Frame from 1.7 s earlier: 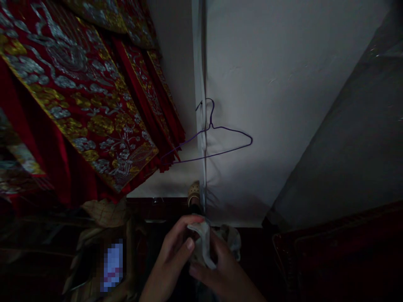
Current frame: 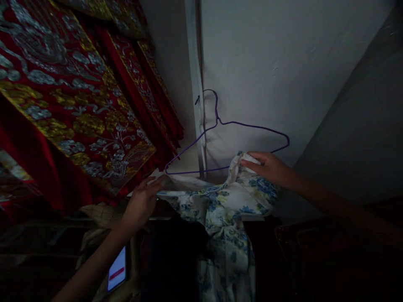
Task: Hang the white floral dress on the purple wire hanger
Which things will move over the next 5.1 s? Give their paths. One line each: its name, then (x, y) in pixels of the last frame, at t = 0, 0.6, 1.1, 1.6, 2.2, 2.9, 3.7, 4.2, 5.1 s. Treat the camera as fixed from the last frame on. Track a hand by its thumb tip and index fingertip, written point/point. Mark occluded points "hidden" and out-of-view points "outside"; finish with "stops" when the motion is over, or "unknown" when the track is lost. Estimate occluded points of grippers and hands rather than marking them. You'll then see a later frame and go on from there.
white floral dress: (224, 226) (220, 228) (228, 221) (221, 218) (233, 229) (194, 277) (217, 210) (219, 219) (202, 219)
purple wire hanger: (222, 143) (219, 145) (212, 139) (212, 137) (225, 118) (179, 183) (201, 120) (201, 126) (200, 143)
left hand: (156, 194)/(168, 188) (176, 155)/(187, 148) (170, 151)/(176, 153) (173, 146)/(175, 149) (198, 113)/(208, 128) (169, 177)/(171, 173) (173, 201)/(181, 196) (194, 175)/(196, 180) (187, 214)/(191, 214)

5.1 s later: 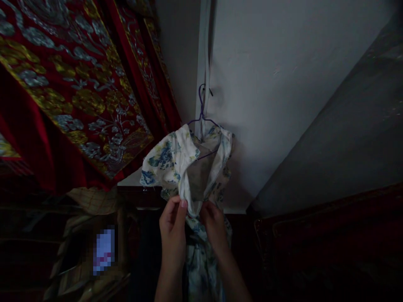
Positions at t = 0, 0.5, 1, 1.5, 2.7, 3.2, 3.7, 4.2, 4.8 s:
white floral dress: (196, 206) (197, 210) (198, 210) (199, 206) (211, 197) (194, 202) (218, 219) (208, 234) (200, 209)
left hand: (184, 200)/(187, 201) (182, 205)/(184, 204) (185, 207)/(185, 204) (190, 212)/(188, 201) (201, 148)/(199, 133) (148, 163)/(154, 166) (180, 181)/(181, 181) (208, 206)/(209, 189) (170, 204)/(164, 214)
right hand: (199, 204)/(200, 213) (204, 204)/(205, 204) (199, 205)/(200, 210) (193, 209)/(194, 219) (207, 145)/(207, 154) (197, 195)/(202, 205) (221, 207)/(217, 217) (200, 229)/(194, 212) (218, 150)/(214, 157)

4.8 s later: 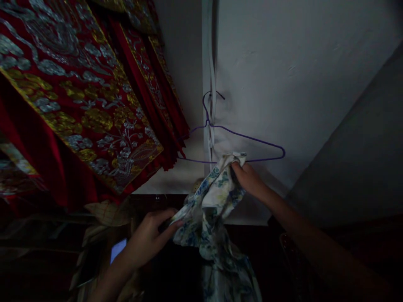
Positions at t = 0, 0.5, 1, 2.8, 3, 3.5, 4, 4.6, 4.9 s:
white floral dress: (214, 226) (224, 228) (220, 228) (189, 256) (192, 269) (199, 260) (210, 201) (212, 212) (213, 214)
purple wire hanger: (217, 141) (217, 141) (222, 141) (152, 205) (154, 221) (189, 211) (205, 182) (226, 142) (226, 142)
left hand: (181, 220)/(175, 231) (166, 203)/(166, 197) (174, 149)/(176, 137) (164, 163)/(170, 167) (191, 178)/(193, 185) (218, 196)/(220, 184) (191, 203)/(190, 194) (201, 228)/(194, 215) (202, 235)/(183, 224)
right hand: (230, 159)/(226, 166) (240, 166)/(241, 173) (238, 170)/(235, 178) (235, 262)/(209, 239) (218, 215)/(212, 178) (226, 212)/(220, 186) unknown

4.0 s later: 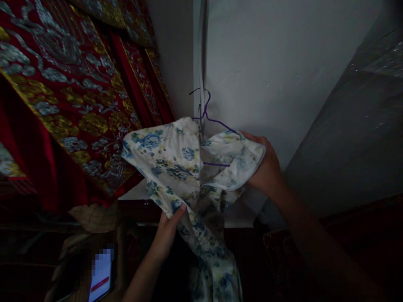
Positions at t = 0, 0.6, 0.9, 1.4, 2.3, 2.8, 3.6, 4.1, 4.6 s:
white floral dress: (198, 201) (200, 212) (201, 214) (208, 214) (225, 214) (214, 215) (220, 260) (222, 259) (210, 223)
purple wire hanger: (193, 183) (212, 147) stops
left hand: (181, 204)/(180, 196) (190, 227)/(183, 216) (191, 233)/(173, 225) (212, 236)/(213, 241) (215, 161)/(214, 164) (161, 197)/(162, 197) (201, 220)/(212, 216) (202, 248)/(199, 252) (155, 212)/(162, 217)

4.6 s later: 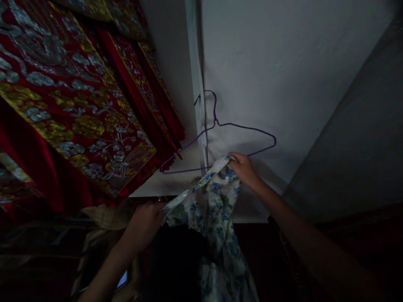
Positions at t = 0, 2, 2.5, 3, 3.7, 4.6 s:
white floral dress: (217, 222) (228, 210) outside (212, 242) (221, 212) (214, 212)
purple wire hanger: (218, 143) (217, 130) (209, 184) (184, 169) (206, 141) (198, 140)
left hand: (161, 211)/(168, 216) (172, 136)/(173, 132) (219, 183)/(222, 179) (161, 155)/(163, 149) (212, 209)/(209, 217) (216, 235)/(216, 230)
right hand: (225, 161)/(227, 166) (286, 143)/(285, 148) outside/(244, 275) (249, 155)/(245, 164) (278, 146)/(275, 150) (218, 229)/(220, 223)

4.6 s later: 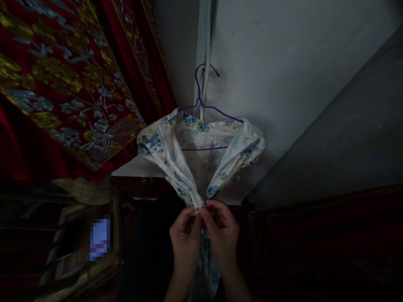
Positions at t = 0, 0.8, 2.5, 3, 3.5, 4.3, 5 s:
white floral dress: (201, 193) (203, 190) (204, 197) (210, 221) (196, 238) (200, 199) (210, 206)
left hand: (202, 213)/(201, 208) (205, 217)/(202, 202) (147, 156)/(153, 162) (204, 209)/(222, 214) (191, 231)/(207, 189) (152, 190)/(150, 194) (159, 170)/(151, 180)
right hand: (204, 207)/(206, 203) (219, 148)/(216, 154) (200, 209)/(200, 209) unknown

